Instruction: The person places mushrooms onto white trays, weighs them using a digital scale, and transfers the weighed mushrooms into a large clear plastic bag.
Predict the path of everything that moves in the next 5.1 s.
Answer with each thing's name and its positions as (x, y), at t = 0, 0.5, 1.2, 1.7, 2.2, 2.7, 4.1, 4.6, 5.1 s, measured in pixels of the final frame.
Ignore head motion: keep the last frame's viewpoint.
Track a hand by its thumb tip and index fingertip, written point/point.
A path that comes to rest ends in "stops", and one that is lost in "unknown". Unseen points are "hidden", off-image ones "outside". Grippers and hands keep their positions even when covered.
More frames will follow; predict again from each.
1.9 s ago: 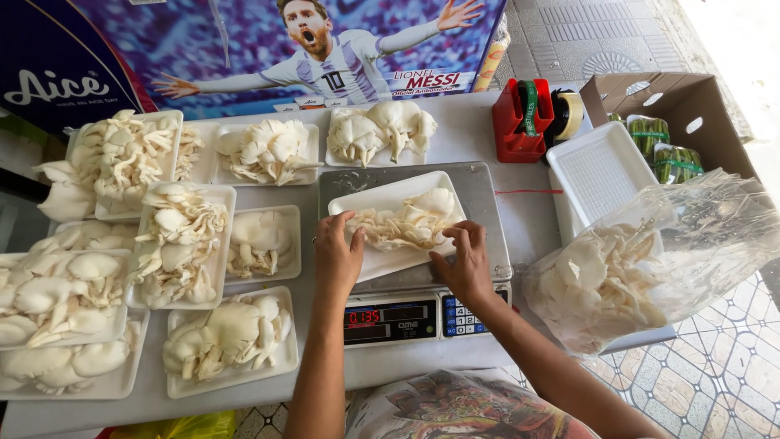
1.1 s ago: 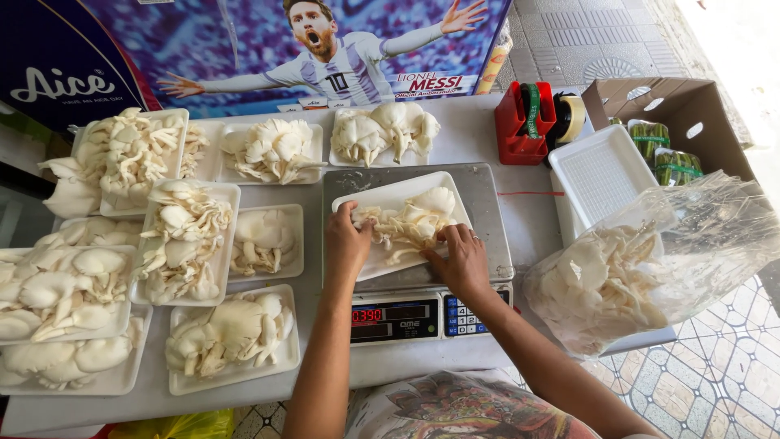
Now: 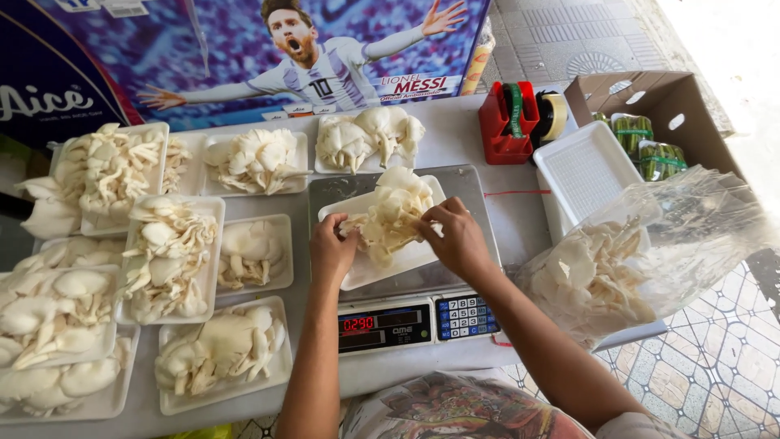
large oyster mushroom cluster: (399, 211) (393, 213) (395, 213) (402, 211) (423, 214) (431, 215) (429, 204) (438, 199) (452, 199)
left hand: (355, 232)/(344, 218) (354, 234)/(344, 220) (421, 250)/(426, 245) (419, 229)/(408, 238) (439, 246)/(427, 250) (450, 250)/(435, 257) (424, 230)/(410, 230) (421, 228)/(409, 229) (428, 224)/(410, 219)
right hand: (415, 225)/(426, 224) (421, 242)/(412, 212) (426, 236)/(423, 210) (434, 247)/(423, 238) (447, 243)/(439, 249) (438, 249)/(438, 246) (428, 235)/(429, 237) (431, 233)/(429, 237) (429, 222)/(430, 232)

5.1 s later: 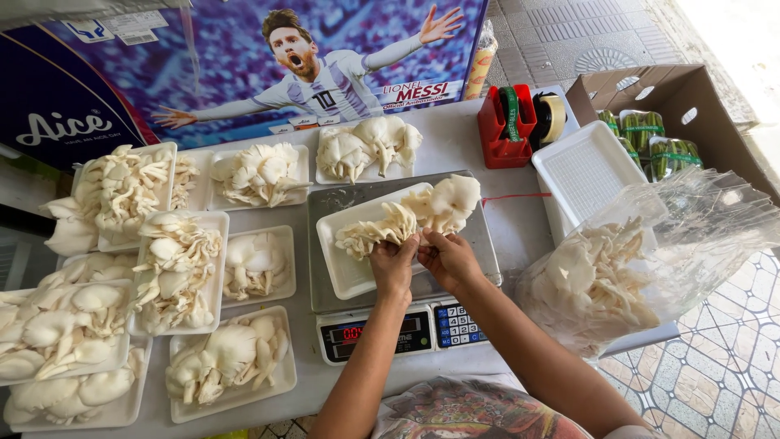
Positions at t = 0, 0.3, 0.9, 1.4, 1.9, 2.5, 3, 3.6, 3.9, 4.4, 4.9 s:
large oyster mushroom cluster: (446, 205) (441, 202) (408, 197) (393, 195) (421, 204) (429, 197) (423, 200) (417, 213) (419, 218) stops
small oyster mushroom cluster: (396, 224) (389, 223) (387, 231) (376, 226) (373, 226) (368, 222) (367, 225) (372, 227) (375, 230) (378, 232) (381, 236)
left hand: (421, 231)/(404, 227) (415, 229)/(397, 230) (419, 251)/(391, 255) (412, 251)/(382, 227) (397, 242)/(383, 242) (388, 243)/(373, 245) (390, 242)/(373, 245) (394, 254)/(384, 242) (394, 262)/(388, 248) (400, 261)/(391, 249) (368, 266)/(364, 256)
right hand: (424, 229)/(426, 239) (423, 227)/(427, 238) (430, 221)/(446, 235) (402, 216)/(394, 198) (423, 248)/(427, 247) (446, 212)/(448, 203) (434, 224)/(444, 219) (413, 245)/(430, 228) (423, 248)/(432, 247) (418, 249)/(428, 250) (432, 261)/(436, 246)

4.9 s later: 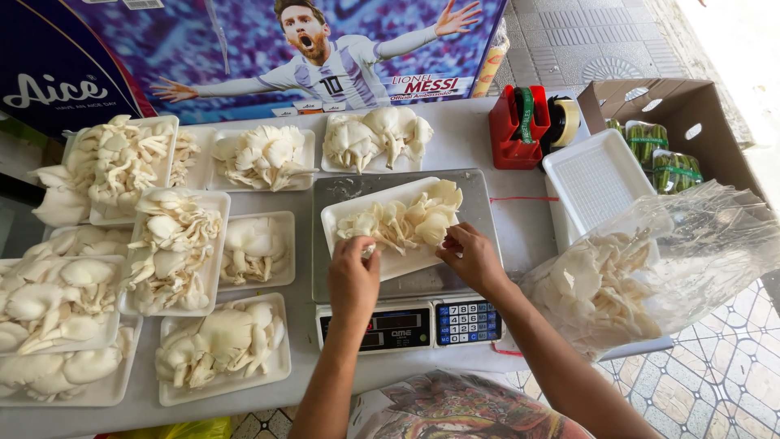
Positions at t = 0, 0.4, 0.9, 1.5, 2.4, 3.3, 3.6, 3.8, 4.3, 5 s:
large oyster mushroom cluster: (434, 212) (432, 212) (419, 219) stops
small oyster mushroom cluster: (390, 224) (390, 223) (379, 230) (382, 229) (372, 224) (381, 236) stops
clear plastic bag of mushrooms: (631, 272) (631, 272) (631, 272) (631, 272) (631, 272) (631, 272) (631, 272) (631, 272) (636, 279) (612, 285)
left hand: (375, 254)/(371, 244) (407, 254)/(391, 247) (390, 264)/(382, 260) (345, 259)/(337, 266) (380, 244)/(369, 246) (394, 259)/(375, 259) (413, 269)/(397, 296) (474, 282)/(458, 303) (471, 299)/(461, 314) (450, 303)/(443, 317)
right hand: (438, 254)/(444, 239) (432, 249)/(440, 244) (413, 256)/(424, 250) (598, 264)/(595, 256) (385, 261)/(385, 240) (429, 250)/(430, 236) outside (769, 240)/(750, 240) (659, 242)/(629, 239) (599, 258)/(588, 242)

